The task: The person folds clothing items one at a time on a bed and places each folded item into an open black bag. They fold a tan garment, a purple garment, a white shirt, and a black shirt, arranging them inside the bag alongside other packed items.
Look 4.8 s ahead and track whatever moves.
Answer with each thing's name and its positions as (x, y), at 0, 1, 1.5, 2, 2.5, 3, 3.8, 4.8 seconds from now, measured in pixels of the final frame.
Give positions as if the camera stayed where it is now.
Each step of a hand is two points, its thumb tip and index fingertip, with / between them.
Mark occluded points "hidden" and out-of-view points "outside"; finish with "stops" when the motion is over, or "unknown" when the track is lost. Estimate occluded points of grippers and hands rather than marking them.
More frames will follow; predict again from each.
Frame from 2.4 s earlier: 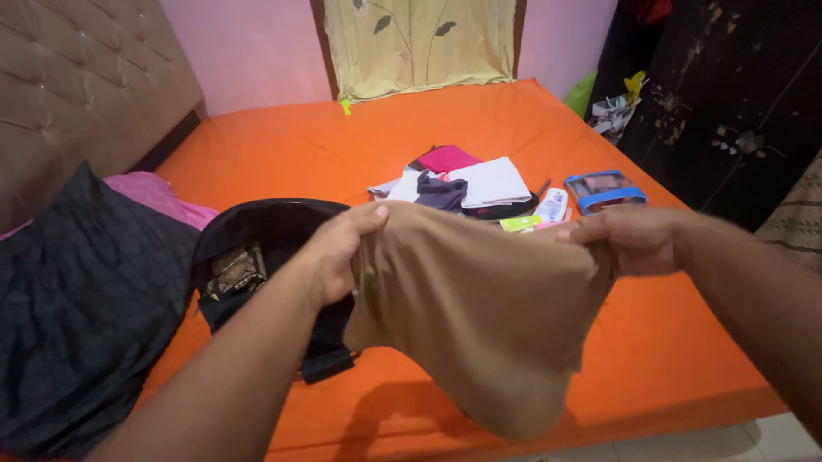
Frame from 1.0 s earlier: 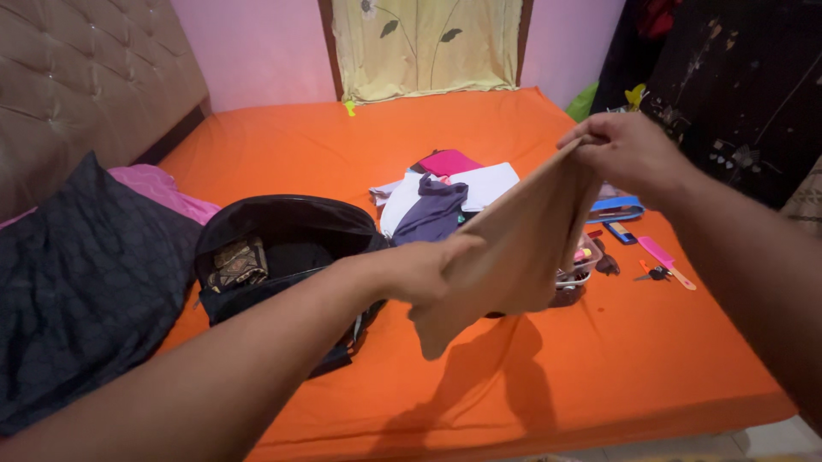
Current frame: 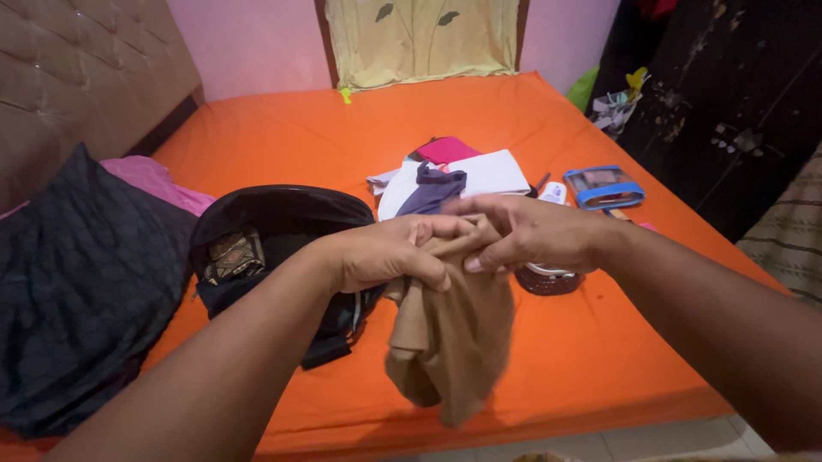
tan garment: (452, 314) (465, 245) (446, 357) (445, 359) (443, 359) (443, 355) (446, 365) (448, 369)
left hand: (441, 281)/(477, 239) (432, 255)/(432, 250) (426, 431)/(433, 424) (422, 393)/(424, 396) (427, 429)/(435, 391) (420, 412)/(435, 382) (419, 391)/(416, 392) (428, 383)/(426, 366)
right hand: (473, 264)/(439, 226) (507, 254)/(505, 251) (506, 418)/(501, 406) (487, 379)/(488, 384) (488, 393)/(478, 376) (491, 399)/(470, 375) (459, 396)/(456, 390) (467, 375)/(465, 358)

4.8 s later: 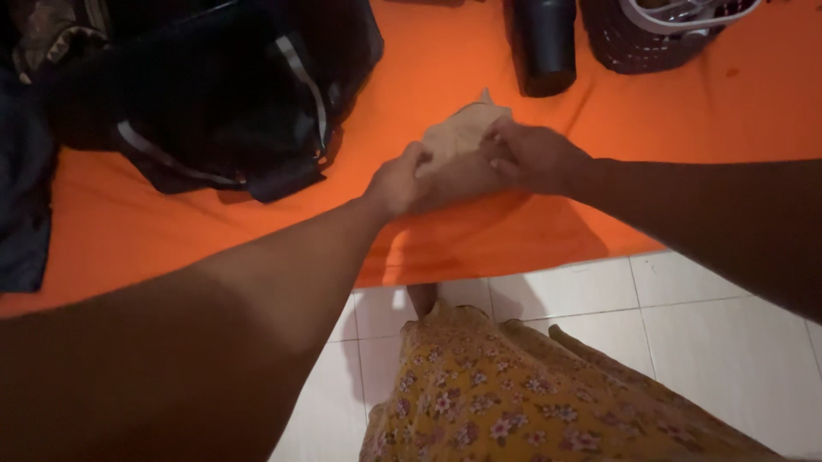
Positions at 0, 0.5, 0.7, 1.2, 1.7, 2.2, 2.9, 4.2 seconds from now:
tan garment: (462, 157) (451, 142) (448, 136) (444, 149) (434, 132) outside outside outside
left hand: (432, 178)/(429, 153) (420, 194)/(433, 156) (419, 159)/(428, 140) (385, 122)/(365, 131) (410, 106)/(412, 142) outside outside outside
right hand: (492, 165)/(489, 139) (483, 189)/(472, 144) (474, 158)/(457, 116) (458, 139)/(472, 144) (402, 99)/(417, 129) outside outside outside

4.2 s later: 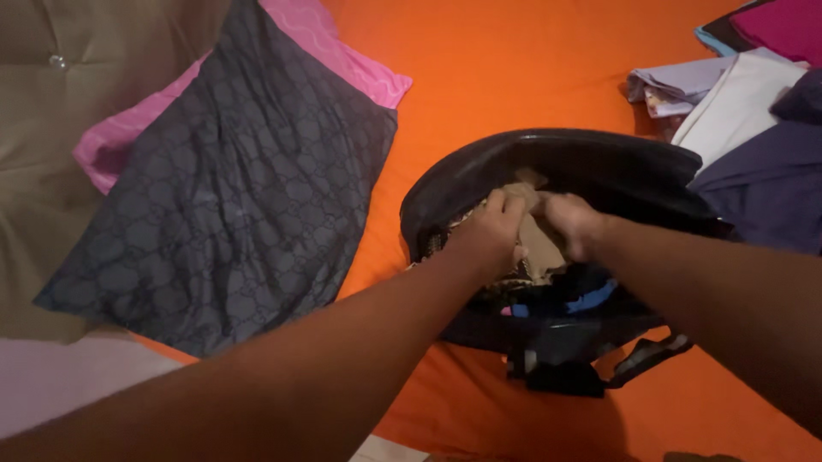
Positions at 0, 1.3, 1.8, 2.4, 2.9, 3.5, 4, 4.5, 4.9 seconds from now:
tan garment: (533, 237) (574, 206) stops
purple pants: (773, 173) (773, 173) (773, 173) (773, 173) (809, 161) outside outside outside outside
left hand: (522, 255)/(520, 207) (617, 237)/(622, 233) outside outside (805, 192)/(798, 201) outside unknown
right hand: (532, 204)/(520, 205) (688, 212)/(667, 195) outside (770, 293)/(739, 256) (764, 243)/(770, 223) outside outside unknown

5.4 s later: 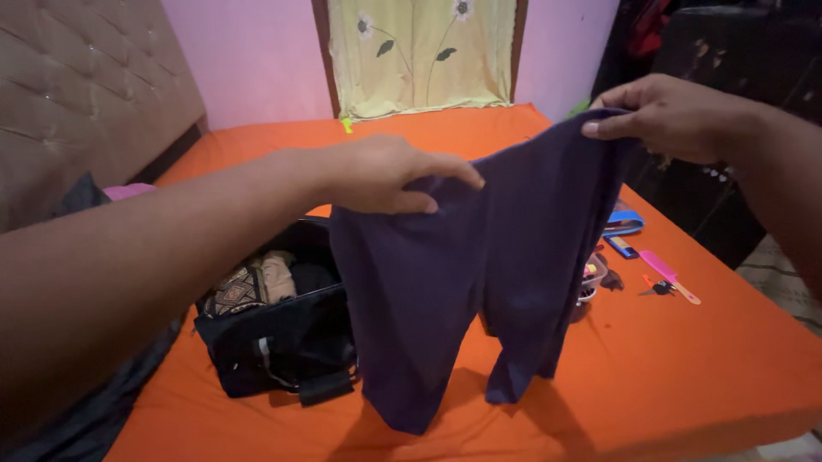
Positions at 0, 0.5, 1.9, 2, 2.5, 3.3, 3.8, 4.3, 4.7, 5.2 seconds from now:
purple pants: (482, 263) (453, 287) (476, 282) (488, 266) (495, 325) (491, 319) (500, 326) (497, 334) (491, 342) (467, 269)
left hand: (428, 213)/(471, 182) (440, 156)/(445, 176) (458, 169)/(481, 181) (468, 151)/(493, 158) (377, 269)/(492, 317) (438, 244)/(450, 251) (435, 247)/(446, 254) (419, 275)/(424, 251) (418, 295)/(432, 265) (402, 240)/(401, 228)
right hand: (588, 132)/(586, 130) (449, 197)/(463, 176) (532, 343)/(525, 367) (513, 363)/(497, 408) (547, 230)/(520, 227) (569, 267)/(558, 266) (592, 265)/(558, 271) (577, 273)/(559, 250) (576, 284)/(551, 264) (541, 242)/(544, 233)

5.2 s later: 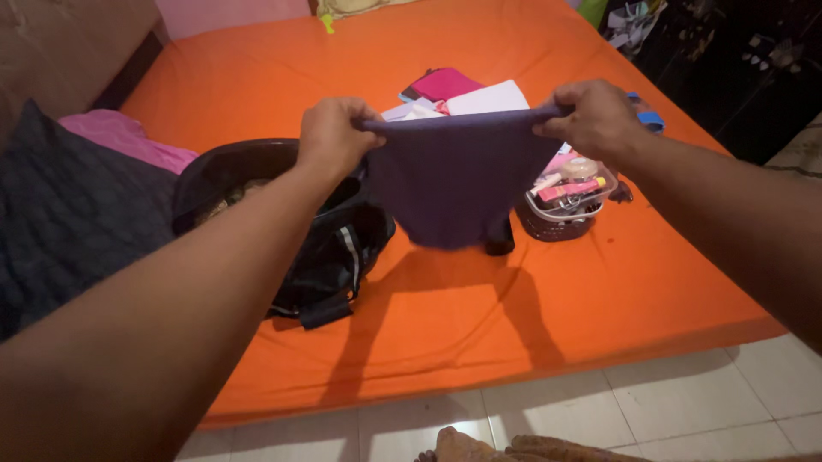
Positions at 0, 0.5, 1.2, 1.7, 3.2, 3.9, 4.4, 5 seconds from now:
purple pants: (456, 173) (451, 302) (464, 310) (457, 296) (465, 308) (464, 238) (451, 303) (442, 290)
left hand: (379, 144)/(377, 129) (392, 345)/(395, 339) (406, 317)/(404, 308) (399, 265)/(397, 262) (474, 283)/(460, 276) (442, 232)/(441, 212) (411, 331)/(430, 320) (417, 295)/(405, 306)
right hand: (544, 135)/(548, 124) (541, 326)/(535, 319) (531, 297)/(532, 297) (507, 254)/(510, 252) (495, 324)/(495, 333) (497, 240)/(494, 225) (493, 335)/(477, 324) (480, 305)/(488, 301)

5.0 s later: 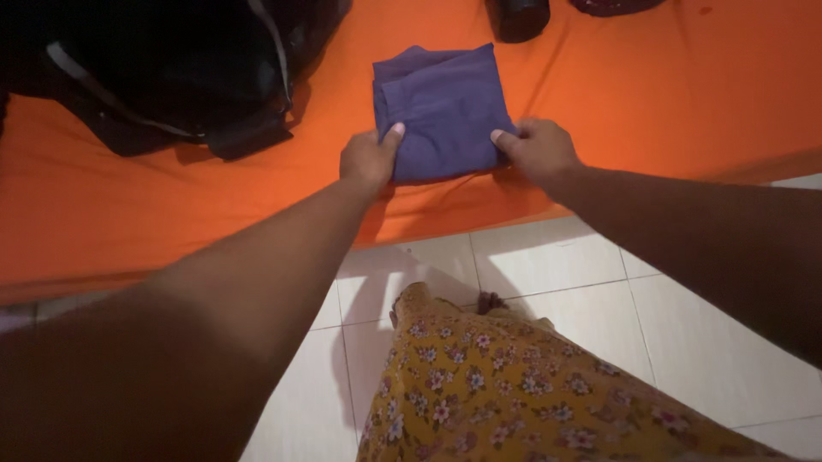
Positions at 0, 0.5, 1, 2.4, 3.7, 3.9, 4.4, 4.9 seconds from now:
purple pants: (441, 115) (442, 114) (441, 136) (460, 129) hidden hidden hidden outside
left hand: (403, 124)/(386, 142) (404, 119)/(384, 97) (414, 203)/(424, 159) (417, 91)/(409, 115) unknown
right hand: (500, 138)/(511, 131) (466, 180)/(449, 130) (477, 183)/(453, 161) (492, 104)/(490, 109) unknown

